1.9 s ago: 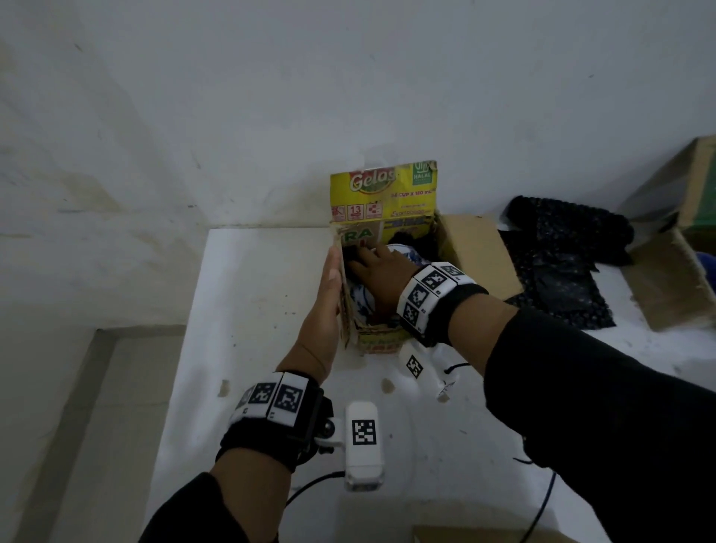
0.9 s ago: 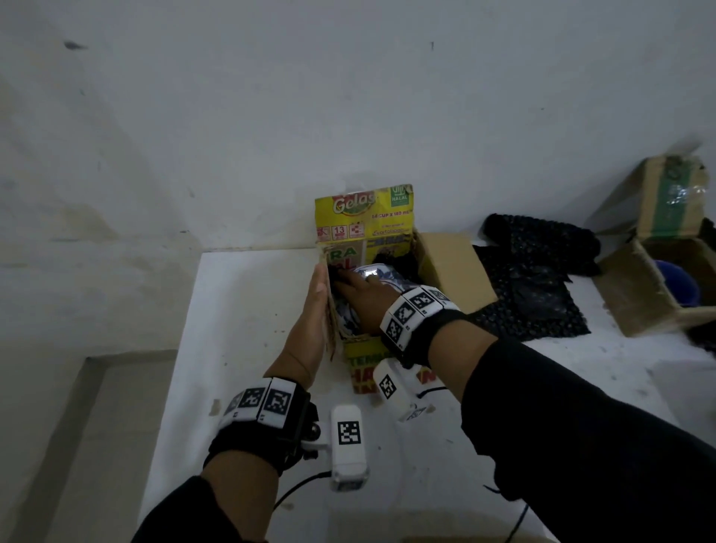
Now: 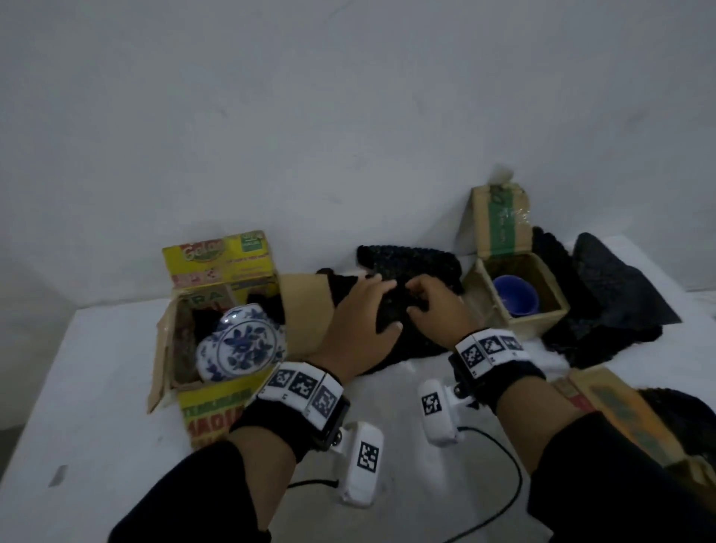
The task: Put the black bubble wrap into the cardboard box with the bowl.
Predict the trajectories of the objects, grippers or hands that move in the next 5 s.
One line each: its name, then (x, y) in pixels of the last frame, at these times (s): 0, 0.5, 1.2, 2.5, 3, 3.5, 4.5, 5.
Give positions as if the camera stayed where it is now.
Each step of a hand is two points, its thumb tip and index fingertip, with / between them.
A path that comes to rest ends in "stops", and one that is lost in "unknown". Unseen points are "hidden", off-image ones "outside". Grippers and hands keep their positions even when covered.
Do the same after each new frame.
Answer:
small black bubble wrap piece: (398, 317) (399, 334) (377, 279) hidden (201, 360) (203, 366) (208, 378) (208, 378)
folded black bubble wrap piece: (409, 263) (409, 263) (409, 263) (409, 263) (409, 263) (409, 263) (406, 266) (392, 278)
left hand: (399, 317)/(392, 279) (404, 339)/(401, 310) (367, 285)/(374, 277) unknown
right hand: (408, 307)/(407, 287) (413, 323)/(407, 319) (388, 273)/(385, 270) (195, 371)/(204, 384) (193, 368)/(198, 373) (199, 368)/(210, 371) (428, 294)/(424, 269) (420, 290)/(421, 256)

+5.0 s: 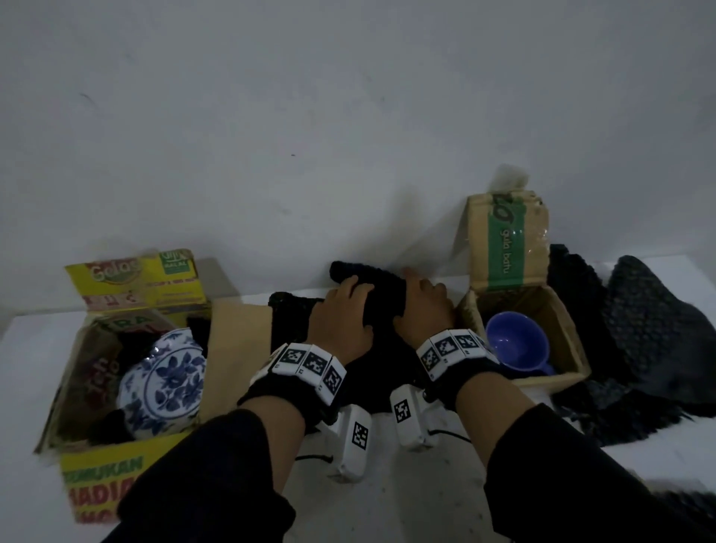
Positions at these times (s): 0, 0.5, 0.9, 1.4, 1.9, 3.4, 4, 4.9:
folded black bubble wrap piece: (380, 291) (384, 284) (331, 259) (239, 317) (253, 362) (249, 328) (237, 331) hidden
left hand: (370, 324)/(370, 284) (362, 297)/(360, 279) (285, 302)/(278, 297) (119, 376)/(136, 359) (78, 378)/(94, 342) (75, 375)/(89, 339) (68, 380)/(88, 337) (97, 375)/(108, 337)
right hand: (400, 317)/(407, 273) (394, 297)/(396, 292) (307, 288)/(297, 259) (124, 351)/(135, 344) (162, 399)/(162, 406) (193, 396)/(175, 414) (155, 413)/(174, 399) (158, 391)/(156, 401)

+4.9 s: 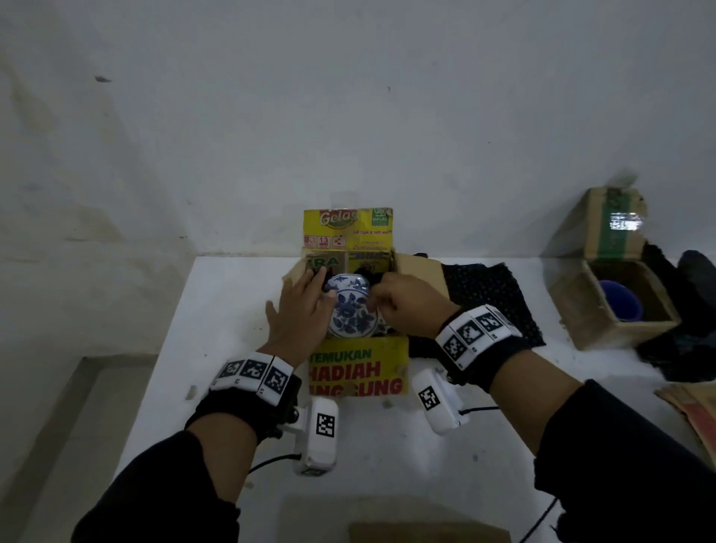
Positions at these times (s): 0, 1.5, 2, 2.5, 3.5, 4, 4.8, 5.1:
black bubble wrap sheet: (490, 300) (491, 319) (520, 324) (542, 250) (341, 290) (342, 294) (347, 294) (338, 299)
left hand: (332, 288)/(325, 266) (476, 341)/(445, 307) (495, 339)/(493, 314) (509, 264)/(506, 239) (320, 308)/(299, 273) (302, 281)/(301, 264) (292, 287)/(303, 270) (297, 287)/(306, 266)
right hand: (379, 303)/(370, 312) (514, 340)/(537, 314) (550, 323)/(549, 296) (579, 254)/(578, 232) (354, 308)/(354, 261) (344, 329)/(325, 298) (316, 332)/(311, 285) (341, 307)/(351, 294)

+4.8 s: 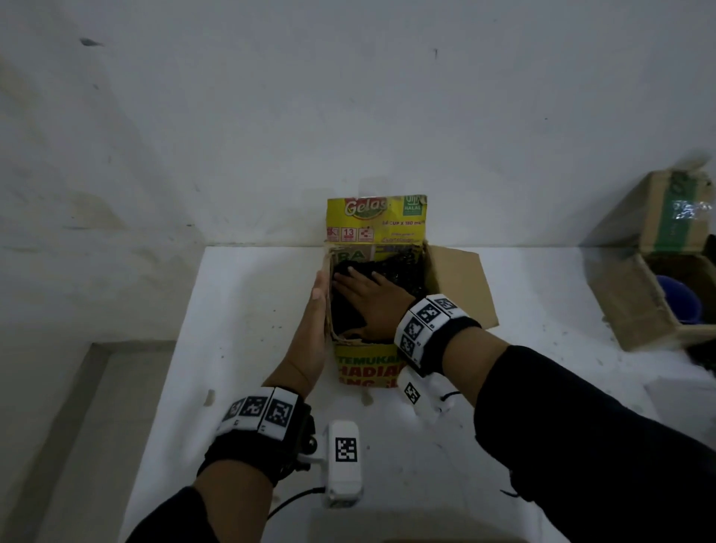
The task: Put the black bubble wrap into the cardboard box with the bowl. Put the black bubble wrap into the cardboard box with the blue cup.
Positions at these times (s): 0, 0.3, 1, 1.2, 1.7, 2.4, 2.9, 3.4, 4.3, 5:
left hand: (320, 289)/(330, 268) (326, 289)/(335, 264) (325, 291)/(329, 268) (323, 291)/(326, 269) (317, 304)/(287, 282) (311, 362)/(348, 318) (352, 330)/(323, 272) (352, 326)/(322, 287) (352, 327)/(324, 287) (365, 336)/(327, 293)
right hand: (342, 333)/(334, 280) (372, 309)/(382, 294) (362, 310)/(378, 262) (360, 319)/(378, 273) (440, 281)/(434, 265) (456, 347)/(425, 319) (427, 329)/(435, 296) (405, 212)/(423, 185) (379, 359)/(371, 307) (410, 379)/(398, 329)

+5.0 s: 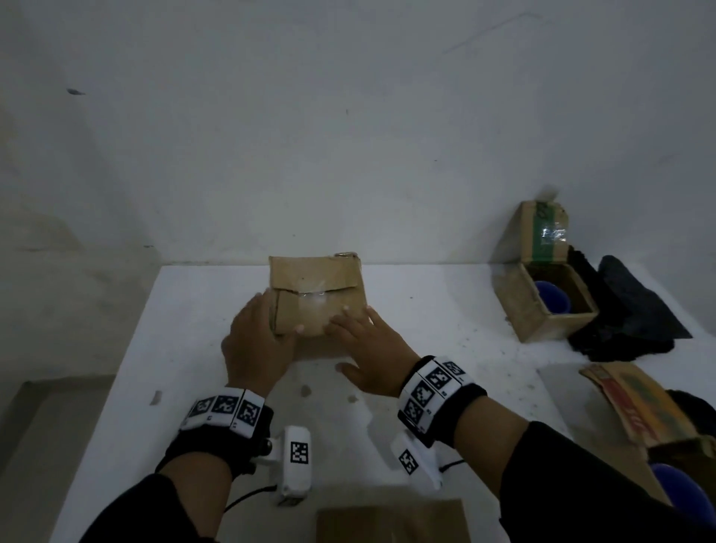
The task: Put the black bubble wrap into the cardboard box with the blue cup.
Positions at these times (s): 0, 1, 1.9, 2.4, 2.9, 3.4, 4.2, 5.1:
black bubble wrap piece: (696, 411) (696, 411) outside outside outside (654, 451) (629, 471) (620, 476)
left hand: (299, 326)/(268, 292) outside outside outside outside (709, 500)/(686, 486) (663, 488)/(647, 439) (695, 485)/(651, 446)
right hand: (337, 362)/(328, 321) outside outside outside outside outside (680, 473)/(661, 462) (671, 529)/(628, 510)

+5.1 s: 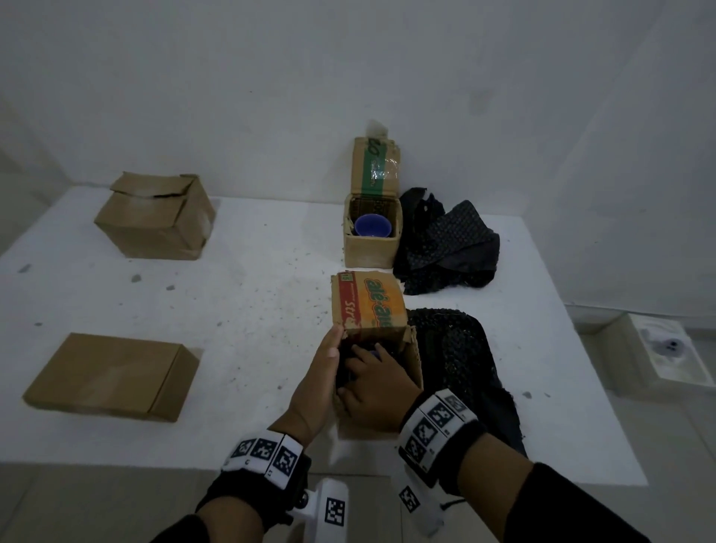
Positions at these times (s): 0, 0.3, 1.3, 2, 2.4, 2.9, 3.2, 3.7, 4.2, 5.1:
black bubble wrap piece: (461, 364) (461, 364) (481, 374) (500, 387) (529, 345) (391, 381) (367, 399) (373, 400) (373, 402) (351, 386)
left hand: (336, 341)/(340, 321) (342, 349)/(342, 321) (414, 360)/(405, 323) (465, 390)/(478, 351) (478, 327)/(479, 307) (349, 373)/(360, 370) (346, 389)/(345, 399) (362, 385)/(366, 377) (360, 384)/(343, 331) (316, 346)/(345, 330)
right hand: (337, 387)/(341, 384) (347, 377)/(356, 351) (442, 370)/(438, 360) (472, 395)/(476, 394) (508, 336)/(521, 327) (407, 380)/(396, 365) (387, 386)/(370, 397) (378, 393)/(380, 378) (387, 385)/(400, 391) (360, 391)/(346, 366)

